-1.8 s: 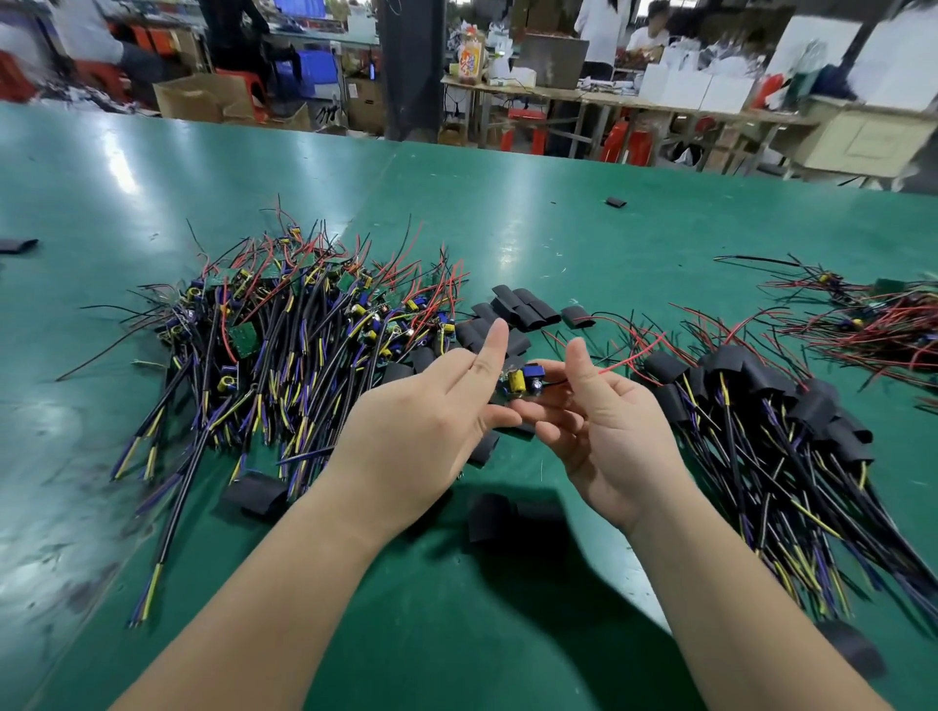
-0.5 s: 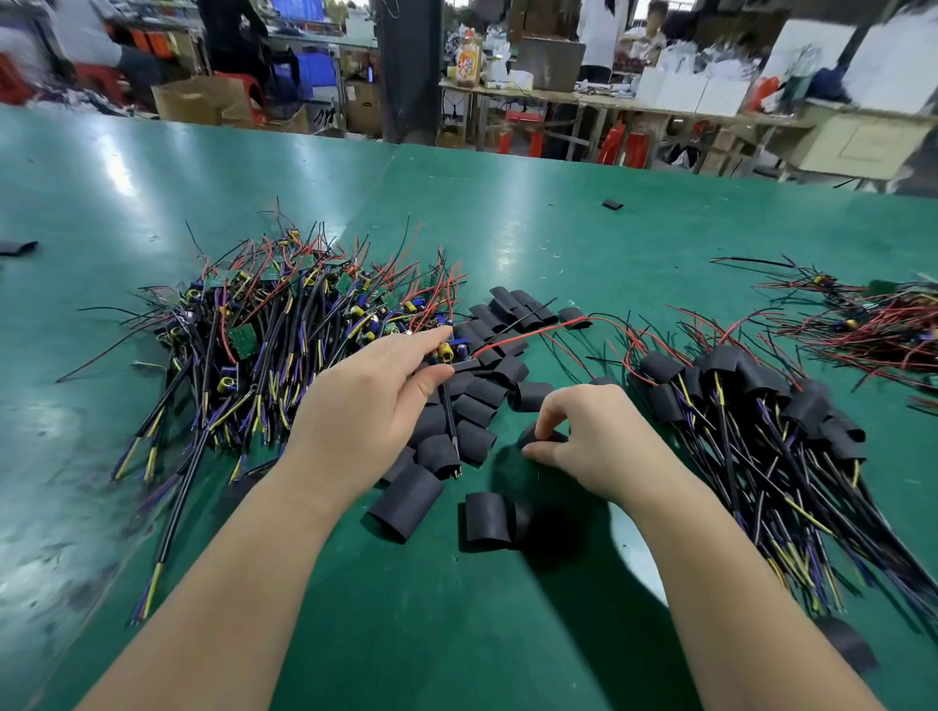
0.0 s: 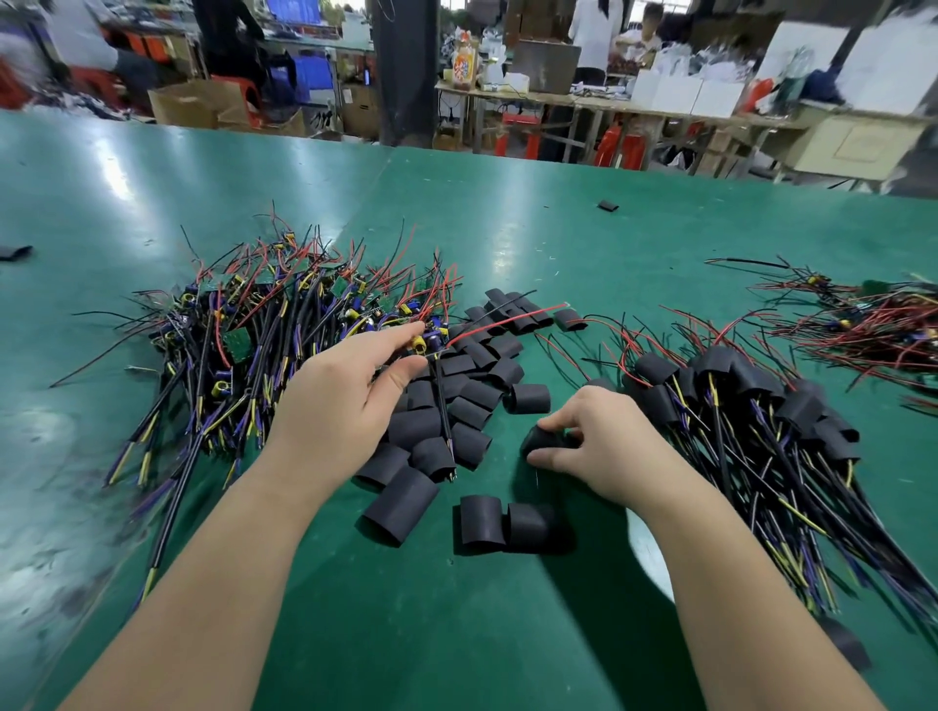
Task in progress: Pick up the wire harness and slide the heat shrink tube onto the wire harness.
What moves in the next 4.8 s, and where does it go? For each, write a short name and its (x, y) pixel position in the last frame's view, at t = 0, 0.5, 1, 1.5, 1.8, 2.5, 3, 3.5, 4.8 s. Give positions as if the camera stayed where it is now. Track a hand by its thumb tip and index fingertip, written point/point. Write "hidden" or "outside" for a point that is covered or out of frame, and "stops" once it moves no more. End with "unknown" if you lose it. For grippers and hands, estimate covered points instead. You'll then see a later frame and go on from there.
wire harness with small circuit board: (429, 342) (429, 346) (437, 361) (430, 357) (445, 355) (489, 373) (491, 380) stops
black heat shrink tube: (541, 443) (567, 401) (642, 339) (643, 328) (606, 334) (530, 368) (510, 379) stops
left hand: (413, 360)/(420, 322) (416, 355)/(436, 327) (420, 367)/(451, 346) (414, 361)/(443, 341) (429, 365)/(456, 342) (468, 384)/(481, 337) (477, 389)/(486, 341) (461, 365)/(473, 362) (475, 376)/(483, 388)
right hand: (523, 453)/(541, 438) (548, 419)/(545, 398) (660, 333)/(644, 337) (669, 320)/(622, 317) (623, 336)/(592, 323) (538, 377)/(553, 366) (527, 380)/(524, 383) (525, 384)/(530, 379) (534, 381)/(518, 372)

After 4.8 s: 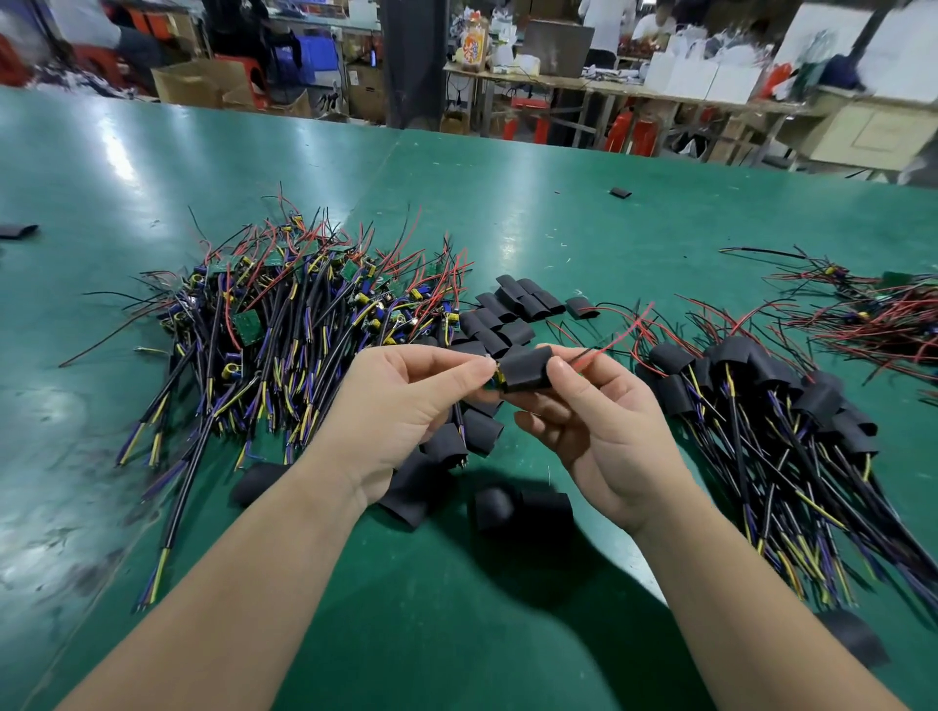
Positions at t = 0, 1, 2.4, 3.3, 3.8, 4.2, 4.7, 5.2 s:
wire harness with small circuit board: (510, 372) (517, 376) (513, 368) (523, 387) (527, 378) (526, 369) (534, 362) (530, 360)
black heat shrink tube: (526, 368) (535, 373) (536, 368) (543, 388) (543, 379) (542, 369) (548, 360) (542, 360)
left hand: (491, 361)/(498, 374) (490, 371)/(505, 379) (495, 362)/(500, 372) (500, 378)/(504, 395) (498, 376)/(504, 362) (503, 378)/(508, 357) (503, 364)/(500, 332) (495, 357)/(503, 327)
right hand: (551, 368)/(533, 358) (529, 400)/(521, 344) (559, 363)/(536, 332) (508, 408)/(520, 371) (553, 366)/(534, 355) (567, 355)/(536, 338) (568, 357)/(546, 326) (565, 366)/(545, 331)

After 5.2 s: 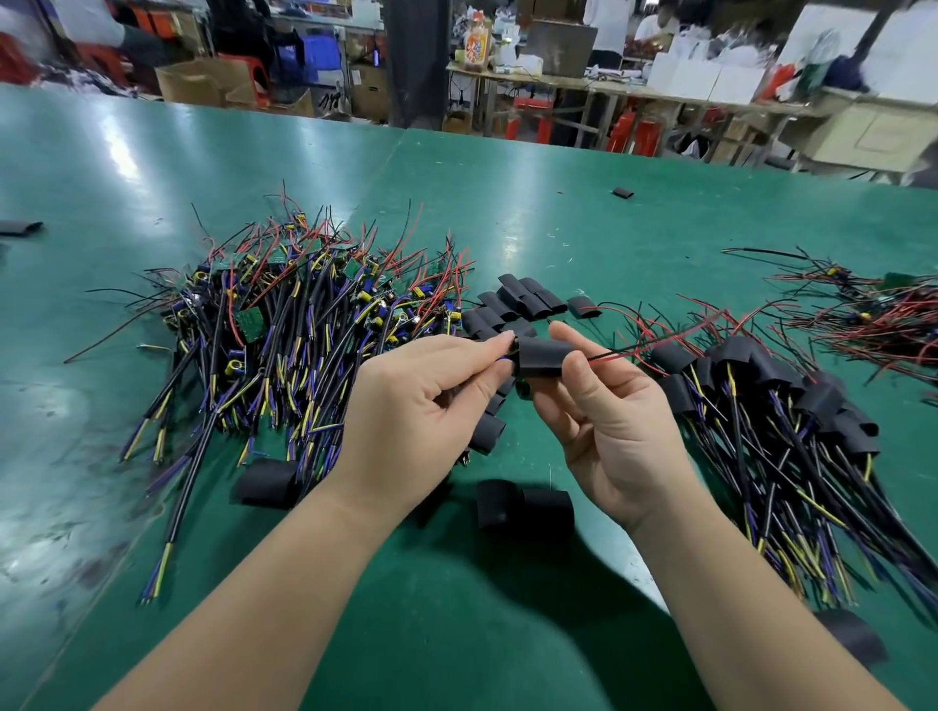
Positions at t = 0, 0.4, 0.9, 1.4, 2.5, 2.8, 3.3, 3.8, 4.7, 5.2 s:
wire harness with small circuit board: (533, 358) (526, 363) (531, 361) (707, 320) (715, 361) (717, 373) stops
black heat shrink tube: (545, 358) (529, 363) (534, 361) (704, 310) (714, 355) (717, 367) stops
wire harness with small circuit board: hidden hidden hidden hidden (429, 240) (543, 359) (531, 372) (543, 369) (482, 363) (466, 349)
black heat shrink tube: (547, 510) (547, 510) (547, 510) (547, 510) (547, 510) (547, 510) (547, 510) (547, 510) (533, 503) (569, 465)
left hand: (498, 356)/(505, 325) (492, 363)/(502, 338) (491, 363)/(498, 332) (410, 312)/(425, 335) (365, 305)/(378, 295) (458, 359)/(467, 359) (500, 381)/(498, 377) (509, 390)/(515, 362) (464, 369)/(474, 387) (442, 356)/(460, 382)
right hand: (568, 365)/(548, 330) (542, 378)/(533, 331) (534, 383)/(535, 335) (712, 316)/(718, 311) (600, 381)/(586, 368) (571, 351)/(548, 334) (551, 355)/(546, 356) (556, 352)/(559, 361) (522, 552)/(516, 492) (544, 491)/(532, 444)

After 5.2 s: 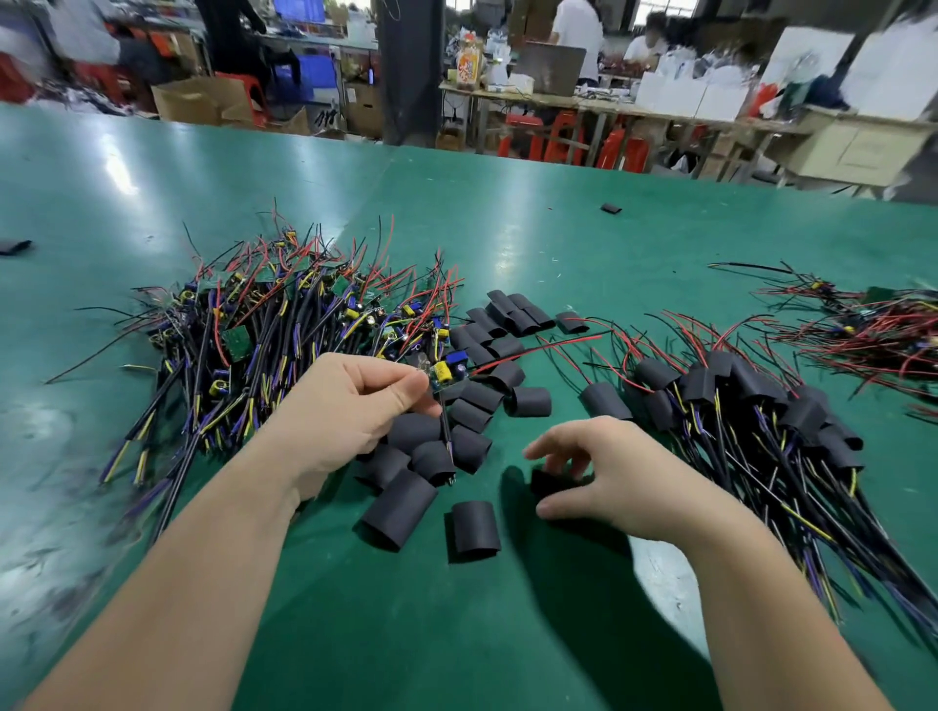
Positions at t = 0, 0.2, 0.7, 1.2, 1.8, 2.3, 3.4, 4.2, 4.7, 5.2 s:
wire harness with small circuit board: (448, 368) (451, 374) (453, 372) (461, 379) (494, 391) (500, 406) (495, 414) (492, 399) (493, 401) (505, 397)
black heat shrink tube: (554, 482) (586, 405) (649, 354) (649, 347) (547, 370) (551, 380) (530, 406) (514, 390) stops
left hand: (425, 375)/(443, 400) (427, 378)/(445, 411) (429, 377)/(454, 399) (438, 387)/(454, 397) (472, 399)/(491, 405) (475, 423)/(495, 421) (477, 425)/(480, 447) (473, 408)/(477, 429) (472, 408)/(482, 429) (480, 400)/(474, 403)
right hand: (530, 510)/(517, 461) (560, 423)/(564, 395) (666, 336)/(616, 347) (676, 326)/(630, 337) (548, 380)/(545, 349) (559, 402)/(543, 348) (543, 423)/(526, 381) (504, 428)/(508, 350) (501, 433)/(502, 382) (493, 423)/(504, 341)

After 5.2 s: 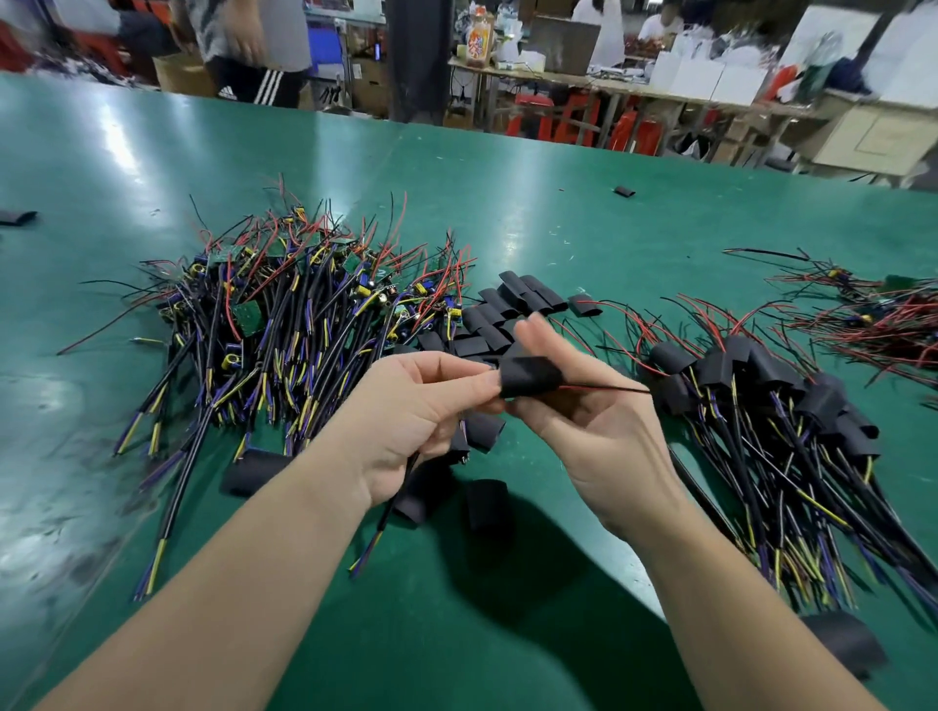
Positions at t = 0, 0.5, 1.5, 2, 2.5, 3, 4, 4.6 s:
wire harness with small circuit board: (525, 377) (519, 364) (708, 368) (722, 358) hidden hidden hidden hidden
black heat shrink tube: (531, 375) (522, 362) (707, 359) (719, 347) hidden hidden hidden hidden
wire harness with small circuit board: hidden hidden hidden hidden (394, 253) (530, 271) (516, 377) (538, 365)
left hand: (500, 379)/(493, 382) (508, 379)/(499, 379) (349, 340)/(336, 319) (332, 331)/(328, 338) (328, 290)/(323, 283) (413, 316)/(416, 316) (491, 366)/(493, 369) (511, 370)/(510, 358)
right hand: (512, 403)/(525, 319) (533, 383)/(521, 328) (717, 367)/(702, 355) (723, 371)/(733, 343) (655, 380)/(665, 340) (520, 400)/(518, 322) (539, 364)/(540, 360) (569, 348)/(569, 353)

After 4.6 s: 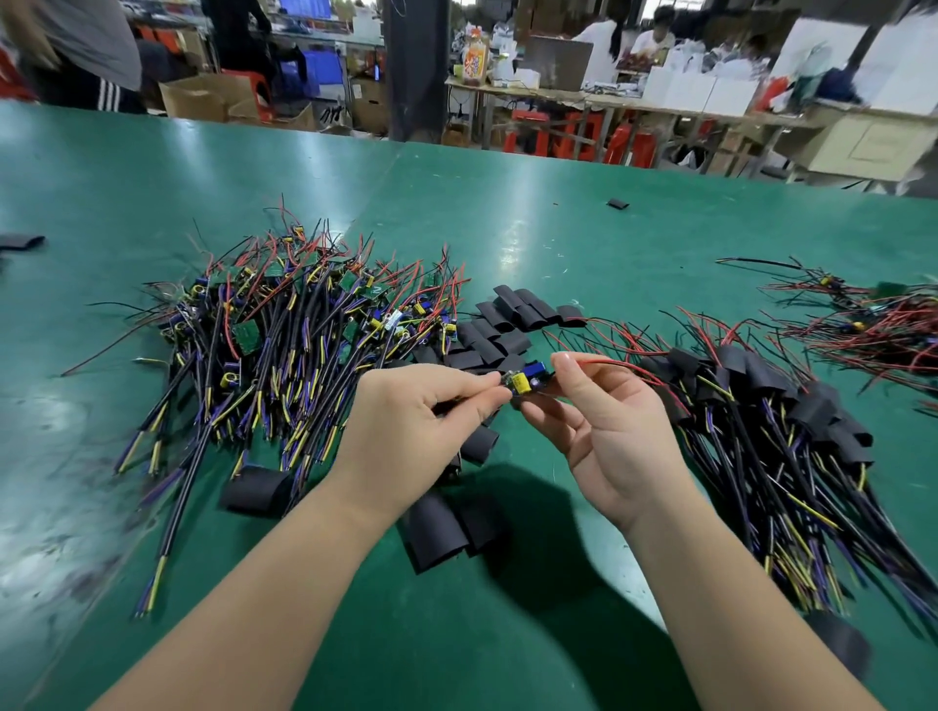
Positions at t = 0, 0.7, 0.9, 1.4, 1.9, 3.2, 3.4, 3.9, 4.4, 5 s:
wire harness with small circuit board: (526, 378) (429, 329) (435, 340) (426, 333) (445, 339) (521, 400) (533, 409) (524, 393) stops
long black heat shrink tube: (431, 531) (438, 526) (484, 483) (507, 423) (655, 341) (562, 393) (563, 393) (548, 374) (567, 378) (531, 389)
left hand: (500, 384)/(499, 372) (400, 343)/(416, 362) (403, 353)/(422, 376) (399, 342)/(416, 373) (416, 349)/(432, 381) (498, 405)/(488, 413) (505, 411)/(496, 420) (496, 396)/(504, 427) (504, 385)/(518, 432) (509, 390)/(491, 438)
right hand: (555, 361)/(555, 366) (397, 553)/(385, 473) (450, 498)/(437, 440) (489, 447)/(485, 398) (670, 329)/(665, 332) (559, 372)/(570, 382) (560, 372)/(565, 382) (551, 352)/(539, 338) (593, 388)/(565, 352) (517, 405)/(516, 351)

